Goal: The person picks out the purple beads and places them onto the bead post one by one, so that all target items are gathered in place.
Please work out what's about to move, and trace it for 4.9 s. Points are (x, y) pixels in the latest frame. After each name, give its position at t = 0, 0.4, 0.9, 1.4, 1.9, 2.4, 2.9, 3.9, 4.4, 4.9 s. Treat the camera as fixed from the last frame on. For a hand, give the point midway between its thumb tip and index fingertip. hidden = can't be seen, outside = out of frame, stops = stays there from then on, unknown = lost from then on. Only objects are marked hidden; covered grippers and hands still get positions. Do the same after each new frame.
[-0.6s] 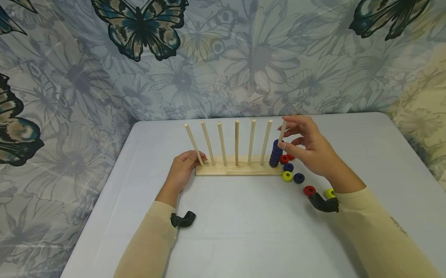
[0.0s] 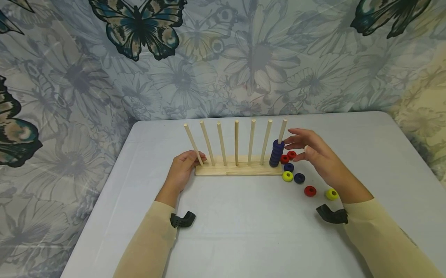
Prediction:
purple bead: (300, 178) (300, 178) (300, 178) (300, 178) (300, 174) (299, 171) (299, 170) (300, 167) (301, 164) (302, 158)
right hand: (302, 137) (306, 145) (305, 153) (300, 168) (301, 170) (303, 171) (302, 171) (302, 169) (303, 165) (307, 159)

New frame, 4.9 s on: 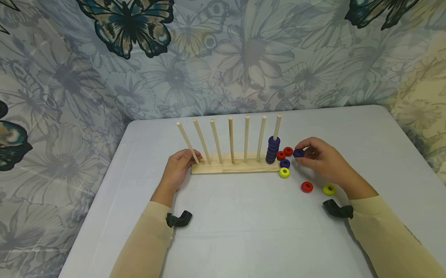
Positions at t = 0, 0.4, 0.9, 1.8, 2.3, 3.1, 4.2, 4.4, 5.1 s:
purple bead: (298, 154) (298, 153) (296, 154) (295, 148) (291, 139) (287, 121) (280, 120) (279, 124) (276, 135)
right hand: (304, 154) (303, 154) (301, 156) (301, 153) (298, 142) (292, 124) (284, 122) (285, 124) (288, 130)

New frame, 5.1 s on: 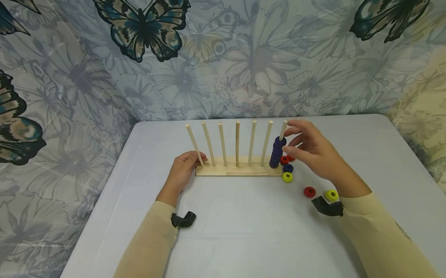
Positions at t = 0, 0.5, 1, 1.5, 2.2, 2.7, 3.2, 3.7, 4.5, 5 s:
purple bead: (288, 168) (288, 168) (288, 168) (288, 168) (288, 168) (287, 169) (289, 167) (291, 161) (295, 154) (298, 148)
right hand: (293, 136) (300, 142) (301, 148) (297, 160) (295, 168) (293, 169) (294, 168) (297, 163) (300, 156) (304, 151)

